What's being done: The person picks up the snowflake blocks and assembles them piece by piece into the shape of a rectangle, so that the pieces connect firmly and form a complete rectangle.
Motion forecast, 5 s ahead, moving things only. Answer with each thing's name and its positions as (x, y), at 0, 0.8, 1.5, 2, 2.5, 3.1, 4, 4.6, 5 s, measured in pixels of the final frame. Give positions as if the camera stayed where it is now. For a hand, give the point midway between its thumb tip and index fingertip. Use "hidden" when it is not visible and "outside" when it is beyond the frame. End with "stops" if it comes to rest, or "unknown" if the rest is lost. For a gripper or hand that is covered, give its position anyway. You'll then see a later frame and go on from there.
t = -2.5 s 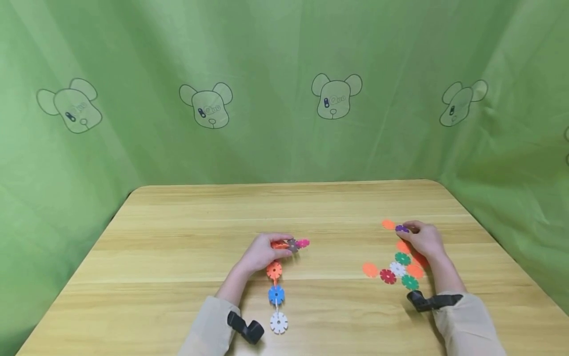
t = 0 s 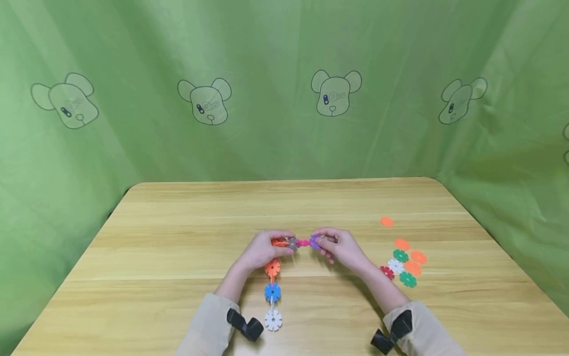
purple snowflake block: (316, 241) (313, 239) (298, 241) (290, 236) (284, 233) stops
orange snowflake block: (387, 222) (387, 222) (387, 222) (387, 222) (387, 222) (388, 221) (337, 224) (297, 230) (298, 232)
left hand: (308, 243) (311, 242) (309, 242) (303, 237) (298, 234) stops
right hand: (328, 238) (326, 234) (314, 236) (355, 220) (412, 213) (401, 220) (349, 224) (313, 228) (315, 230)

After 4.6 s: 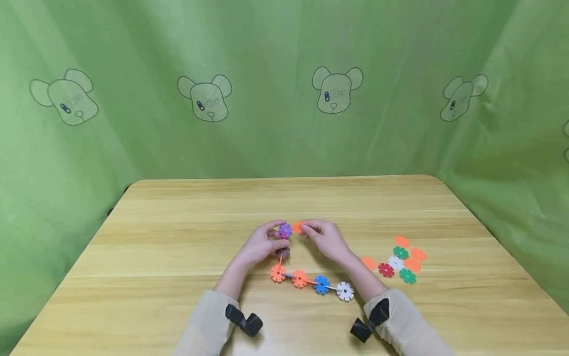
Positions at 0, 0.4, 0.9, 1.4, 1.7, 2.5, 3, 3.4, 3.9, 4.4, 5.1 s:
orange snowflake block: (402, 241) (402, 241) (402, 241) (402, 241) (402, 241) (402, 241) (402, 241) (402, 241) (403, 241) (371, 232) (308, 235)
right hand: (314, 225) (316, 227) (313, 228) (312, 229) (311, 232) (311, 235) (345, 232) (400, 227) (414, 240) (383, 229) (320, 231)

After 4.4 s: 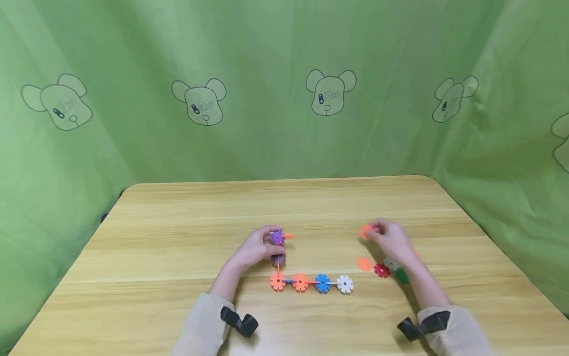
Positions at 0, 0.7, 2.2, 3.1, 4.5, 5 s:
orange snowflake block: (366, 232) (303, 236) (297, 236) (289, 238) stops
orange snowflake block: (365, 264) (365, 264) (365, 264) (365, 264) (358, 253) (319, 237)
right hand: (378, 229) (316, 232) (310, 232) (325, 234) (367, 252) (330, 235)

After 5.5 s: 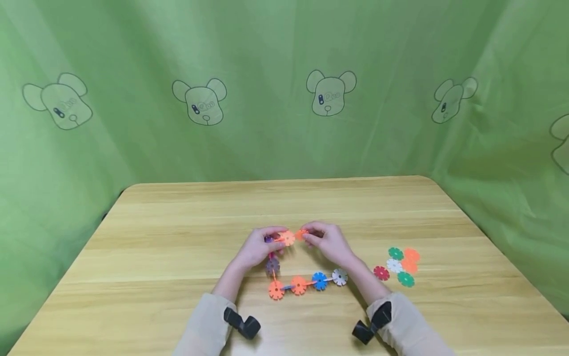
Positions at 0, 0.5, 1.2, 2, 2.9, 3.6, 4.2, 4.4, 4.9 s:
red snowflake block: (380, 273) (380, 273) (380, 273) (380, 273) (380, 273) (380, 273) (375, 267) (364, 256) (324, 235)
right hand: (315, 233) (314, 233) (312, 237) (311, 238) (325, 237) (387, 259) (384, 266) (373, 252) (336, 235)

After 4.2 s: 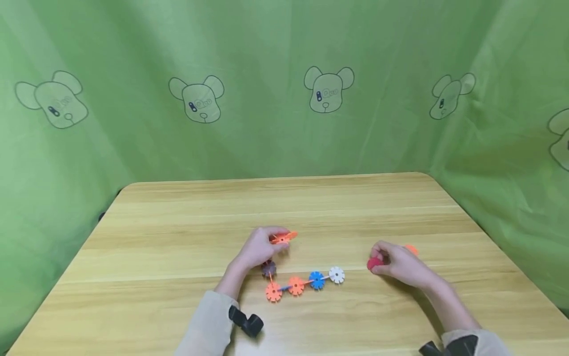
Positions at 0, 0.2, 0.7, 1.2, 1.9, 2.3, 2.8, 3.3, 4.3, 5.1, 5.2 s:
chain of interlocked snowflake blocks: (274, 292) (274, 292) (274, 292) (275, 293) (275, 294) (277, 293) (279, 302) stops
red snowflake block: (374, 264) (363, 253) (323, 233) (305, 231) (301, 233) (301, 232) (293, 236) stops
right hand: (383, 263) (372, 249) (335, 232) (316, 228) (311, 232) (311, 230) (309, 235) (334, 230) (403, 241) (404, 249) (404, 247)

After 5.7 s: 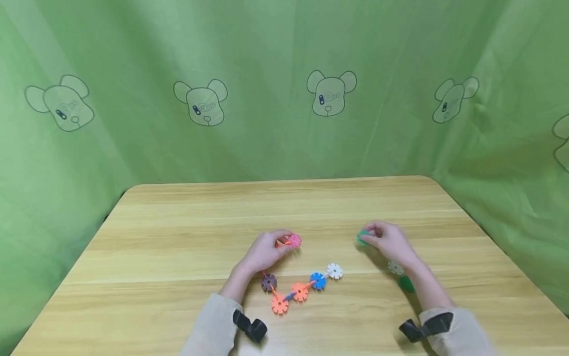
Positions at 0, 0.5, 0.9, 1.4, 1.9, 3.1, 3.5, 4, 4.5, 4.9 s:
green snowflake block: (363, 237) (322, 234) (307, 233) (304, 236) (305, 236) (302, 237) stops
right hand: (373, 233) (335, 230) (322, 229) (318, 234) (319, 232) (315, 234) (336, 229) (391, 236) (404, 259) (404, 265)

